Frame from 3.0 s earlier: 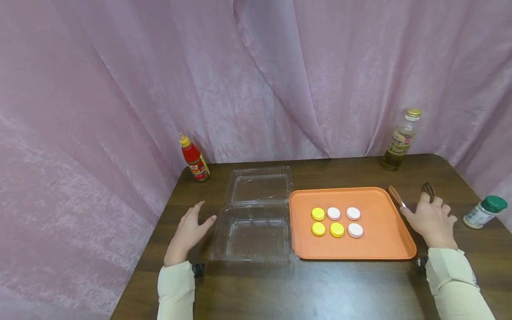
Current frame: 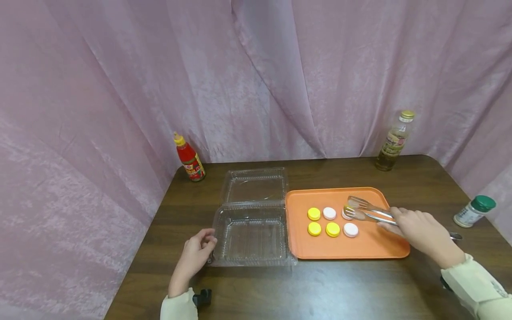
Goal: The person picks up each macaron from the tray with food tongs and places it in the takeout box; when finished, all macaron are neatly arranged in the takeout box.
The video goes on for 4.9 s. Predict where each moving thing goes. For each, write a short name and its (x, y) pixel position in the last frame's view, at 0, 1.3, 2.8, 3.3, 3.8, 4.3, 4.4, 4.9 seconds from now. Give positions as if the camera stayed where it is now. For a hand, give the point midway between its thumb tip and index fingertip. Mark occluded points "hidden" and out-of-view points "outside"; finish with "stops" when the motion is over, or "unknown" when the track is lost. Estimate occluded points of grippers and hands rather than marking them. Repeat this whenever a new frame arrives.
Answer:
metal food tongs: (398, 220) (388, 213) (315, 198) (292, 208) (277, 213) (272, 216) stops
pale pink macaron: (348, 212) (338, 206) (269, 196) (251, 212) (241, 222) (240, 226) stops
right hand: (385, 221) (375, 217) (307, 205) (285, 214) (271, 220) (266, 223) stops

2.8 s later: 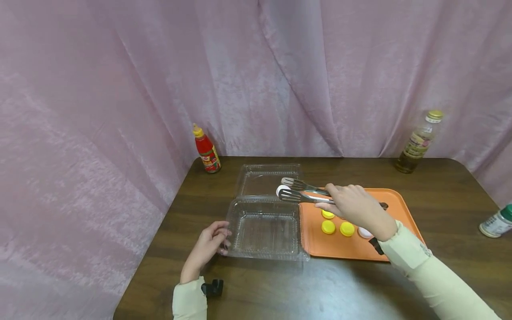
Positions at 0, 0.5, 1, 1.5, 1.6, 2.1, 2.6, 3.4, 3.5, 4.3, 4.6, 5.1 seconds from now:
metal food tongs: (330, 196) (306, 205) (290, 209) (286, 212) (285, 212) (286, 213) (299, 209) (336, 207) (341, 207) (377, 215) (387, 218) (389, 221)
pale pink macaron: (283, 192) (264, 206) (254, 216) (253, 220) stops
right hand: (322, 203) (298, 210) (285, 216) (279, 218) (278, 219) (279, 219) (290, 215) (323, 212) (328, 212) (364, 217) (372, 219) (373, 223)

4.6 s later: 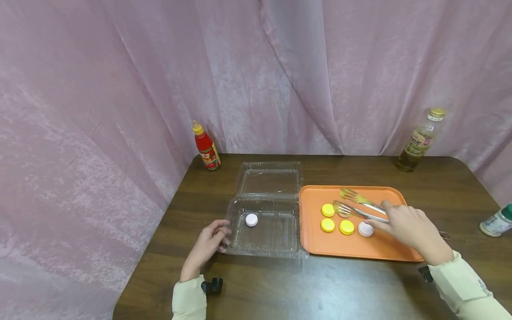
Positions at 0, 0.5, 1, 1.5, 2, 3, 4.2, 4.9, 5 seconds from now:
metal food tongs: (387, 217) (389, 220) (389, 219) (381, 211) (367, 206) (331, 210) (302, 211) stops
pale pink macaron: (344, 211) (344, 210) (344, 209) (334, 202) (320, 198) (290, 207) (268, 216) (266, 222) (266, 222)
right hand: (372, 218) (374, 222) (375, 221) (367, 215) (353, 211) (319, 215) (292, 217) (291, 214) (292, 213)

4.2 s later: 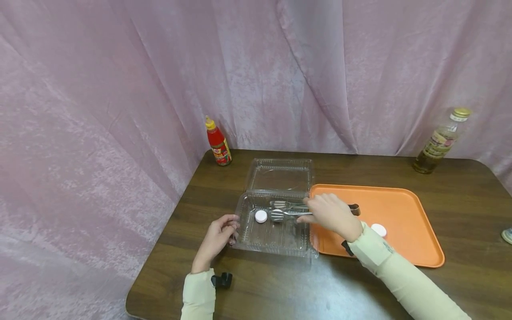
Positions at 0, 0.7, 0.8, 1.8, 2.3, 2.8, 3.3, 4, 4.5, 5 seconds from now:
metal food tongs: (312, 211) (315, 210) (315, 210) (357, 207) (378, 213) (388, 221) (386, 220) (384, 220) (381, 215) (373, 212)
yellow macaron: (339, 211) (339, 211) (339, 211) (339, 211) (339, 211) (339, 211) (339, 212) (337, 210) (333, 202) (323, 199)
right hand: (302, 216) (301, 213) (302, 212) (342, 206) (360, 211) (372, 224) (371, 223) (370, 225) (366, 219) (358, 217)

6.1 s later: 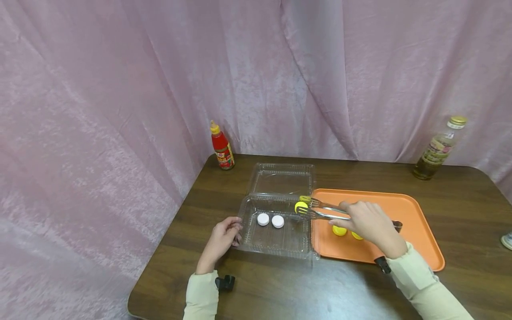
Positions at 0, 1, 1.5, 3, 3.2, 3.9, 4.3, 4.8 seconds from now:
metal food tongs: (346, 215) (337, 213) (332, 211) (337, 212) (345, 212) (377, 224) (386, 230) (389, 232)
yellow macaron: (301, 208) (294, 213) (292, 216) (293, 221) stops
right hand: (332, 218) (324, 218) (324, 220) (325, 219) (333, 219) (359, 227) (367, 232) (371, 238)

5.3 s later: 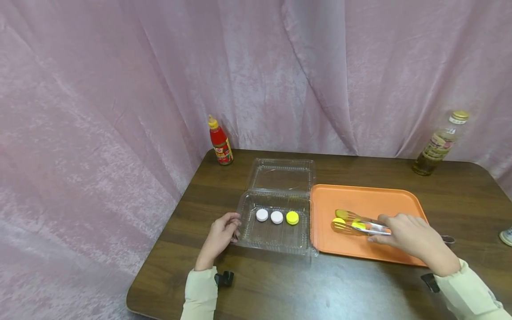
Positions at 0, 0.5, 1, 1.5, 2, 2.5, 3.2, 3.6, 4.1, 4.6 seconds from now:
metal food tongs: (388, 229) (388, 227) (388, 222) (380, 218) (363, 218) (347, 222) (335, 222) (331, 221) (330, 222) (342, 222)
yellow macaron: (338, 225) (338, 222) (335, 216) (327, 212) (311, 212) (299, 223) (293, 230) (291, 232) stops
right hand: (369, 233) (369, 231) (368, 225) (362, 220) (347, 221) (333, 228) (325, 231) (320, 231) (319, 232) (330, 227)

